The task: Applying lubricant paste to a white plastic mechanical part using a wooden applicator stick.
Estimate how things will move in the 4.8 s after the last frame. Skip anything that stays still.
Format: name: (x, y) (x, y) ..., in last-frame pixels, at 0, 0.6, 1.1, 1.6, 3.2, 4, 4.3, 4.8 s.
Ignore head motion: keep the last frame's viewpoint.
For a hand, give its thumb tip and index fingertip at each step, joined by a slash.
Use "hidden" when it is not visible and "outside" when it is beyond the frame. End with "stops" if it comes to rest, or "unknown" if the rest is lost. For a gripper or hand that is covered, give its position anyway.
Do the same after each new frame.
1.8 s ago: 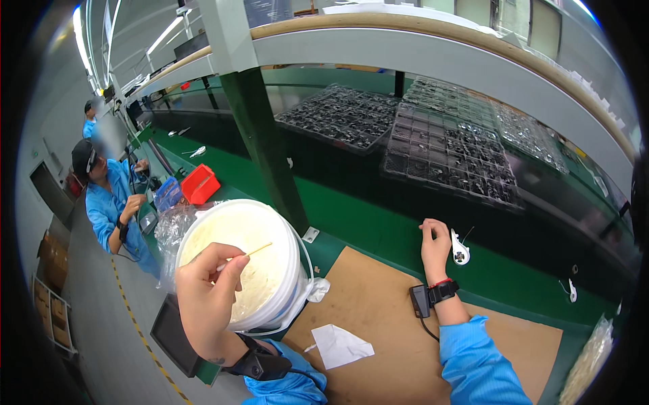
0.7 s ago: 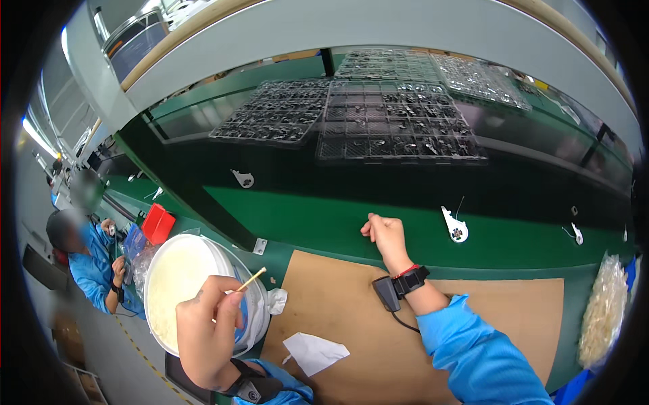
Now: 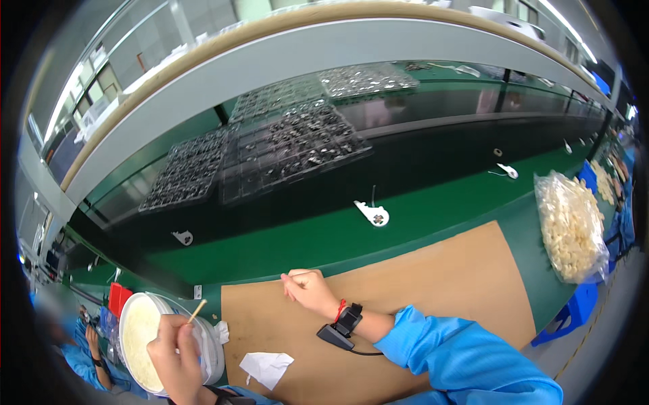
wooden applicator stick: (197, 311) (279, 277) (283, 286) (276, 287) (255, 282) (252, 395) (317, 380) (329, 373)
white plastic part with motor: (184, 238) (184, 238) (184, 238) (184, 238) (276, 213) (341, 257) (339, 276) (342, 289)
left hand: (182, 323)/(189, 331) (271, 285)/(277, 295) (275, 291)/(281, 297) (268, 293)/(275, 299) (254, 290)/(263, 294) outside/(246, 390) (293, 394)/(287, 380) (306, 386)/(298, 382)
right hand: (284, 275)/(292, 293) (310, 277)/(304, 287) (327, 305)/(327, 313) (322, 306)/(321, 315) (263, 230)/(266, 225) (341, 357)/(350, 303) (353, 365)/(349, 333) (352, 368)/(336, 336)

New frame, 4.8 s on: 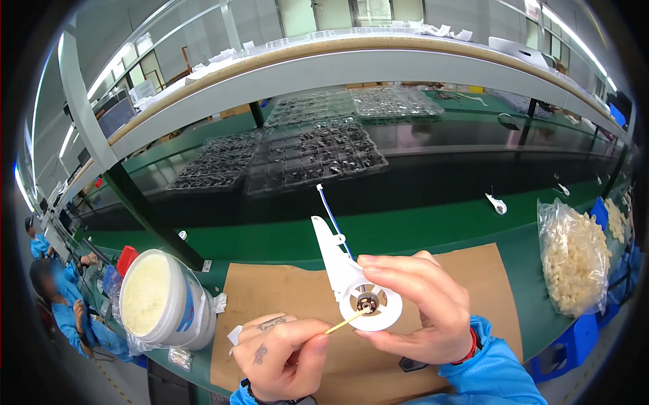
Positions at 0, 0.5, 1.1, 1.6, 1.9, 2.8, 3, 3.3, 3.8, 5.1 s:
wooden applicator stick: (347, 321) (352, 323) (355, 322) (354, 317) (351, 317) (146, 306) (149, 301) (151, 303) (146, 294) (191, 290)
white plastic part with motor: (355, 287) (355, 289) (361, 285) (357, 283) (352, 288) (386, 226) (393, 224) (402, 222) (417, 221) (460, 229)
white plastic part with motor: (182, 235) (182, 235) (182, 235) (182, 235) (182, 235) (182, 235) (182, 235) (182, 235) (182, 235) (191, 273)
left hand: (324, 330)/(316, 329) (333, 332)/(321, 329) (338, 332)/(325, 326) (330, 327)/(323, 321) (320, 331)/(323, 322) (140, 311)/(139, 309) (142, 306)/(141, 304) (142, 309)/(142, 306) (138, 303)/(140, 302) (170, 297)/(176, 301)
right hand: (366, 323)/(365, 269) (369, 328)/(372, 271) (372, 328)/(373, 271) (370, 326)/(371, 268) (370, 327)/(366, 269) (386, 235)/(391, 218) (394, 230)/(396, 218) (399, 228)/(400, 215) (395, 226)/(393, 219) (274, 262)/(268, 235)

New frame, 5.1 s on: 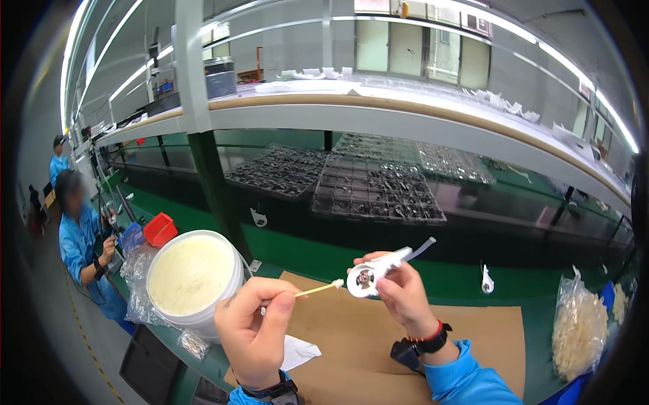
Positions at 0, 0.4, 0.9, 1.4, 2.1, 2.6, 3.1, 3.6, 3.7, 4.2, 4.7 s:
wooden applicator stick: (317, 290) (380, 309) (390, 315) (392, 316) (382, 318) (307, 290) (249, 269) (277, 279) (280, 276) (316, 285) (346, 282)
white plastic part with motor: (374, 273) (459, 272) (461, 281) (460, 284) (451, 288) (394, 249) (389, 264) stops
white plastic part with motor: (259, 217) (259, 217) (259, 217) (259, 217) (259, 217) (259, 217) (259, 217) (259, 217) (259, 217) (351, 238) (375, 225)
left hand: (286, 292)/(290, 297) (356, 312)/(357, 307) (370, 317)/(362, 311) (372, 318)/(360, 311) (363, 321)/(351, 313) (281, 294)/(282, 292) (213, 273)/(223, 273) (240, 279)/(248, 286) (249, 281)/(254, 288) (285, 286)/(289, 290) (318, 284)/(318, 289)
right hand: (371, 281)/(366, 255) (422, 318)/(423, 277) (425, 333)/(428, 287) (427, 336)/(429, 288) (426, 334)/(423, 289) (394, 256)/(385, 245) (436, 256)/(451, 251) (344, 252)/(357, 229) (340, 252)/(352, 228) (351, 249)/(359, 236) (353, 258)/(357, 230)

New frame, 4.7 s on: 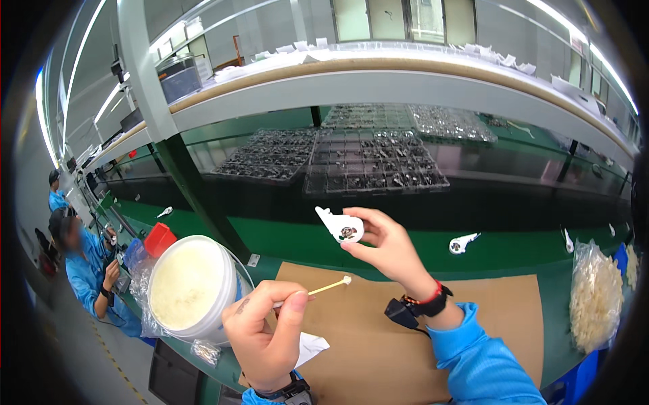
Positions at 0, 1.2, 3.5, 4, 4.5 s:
wooden applicator stick: (328, 288) (364, 306) hidden hidden hidden
white plastic part with motor: (342, 226) (393, 266) (473, 264) stops
left hand: (295, 294)/(297, 299) (338, 312)/(327, 313) unknown
right hand: (345, 247)/(345, 214) (379, 317)/(391, 258) outside unknown

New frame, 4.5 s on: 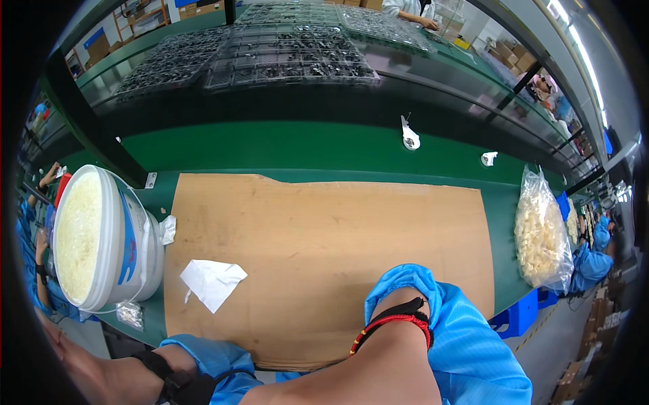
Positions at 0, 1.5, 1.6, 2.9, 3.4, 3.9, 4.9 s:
white plastic part with motor: (134, 142) (134, 142) (134, 142) (134, 142) (134, 142) (134, 142) (224, 144)

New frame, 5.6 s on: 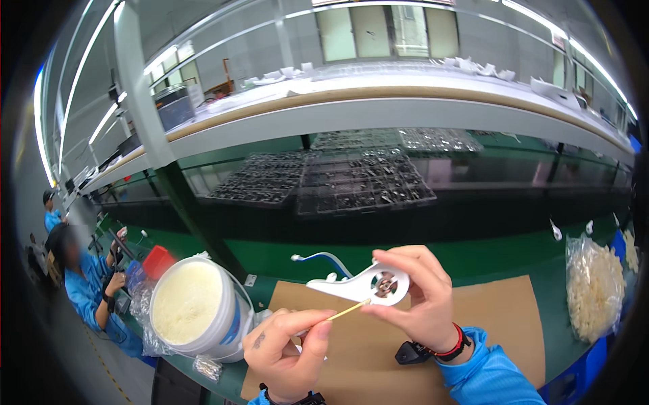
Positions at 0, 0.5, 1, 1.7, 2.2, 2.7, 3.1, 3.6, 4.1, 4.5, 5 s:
wooden applicator stick: (348, 311) (375, 321) (377, 320) (377, 320) (366, 319) (316, 306) (187, 289) (190, 315) (190, 323) (192, 321) (197, 299)
white plastic part with motor: (368, 287) (382, 301) (382, 301) (379, 302) (368, 307) (350, 293) (386, 243) (409, 245) (413, 246) (440, 251) (440, 251)
left hand: (322, 321)/(317, 317) (353, 324)/(341, 321) (355, 326)/(345, 320) (352, 328)/(347, 320) (339, 325)/(341, 318) (289, 313)/(286, 310) (178, 299)/(177, 294) (181, 318)/(178, 316) (180, 325)/(179, 323) (182, 324)/(181, 323) (183, 309)/(182, 307)
right hand: (364, 304)/(379, 251) (373, 338)/(409, 266) (370, 336)/(408, 270) (373, 340)/(403, 274) (369, 342)/(388, 273) (354, 315)/(361, 259) (388, 248)/(393, 236) (409, 248)/(416, 237) (407, 246)/(410, 236) (405, 246)/(406, 239) (336, 275)/(334, 259)

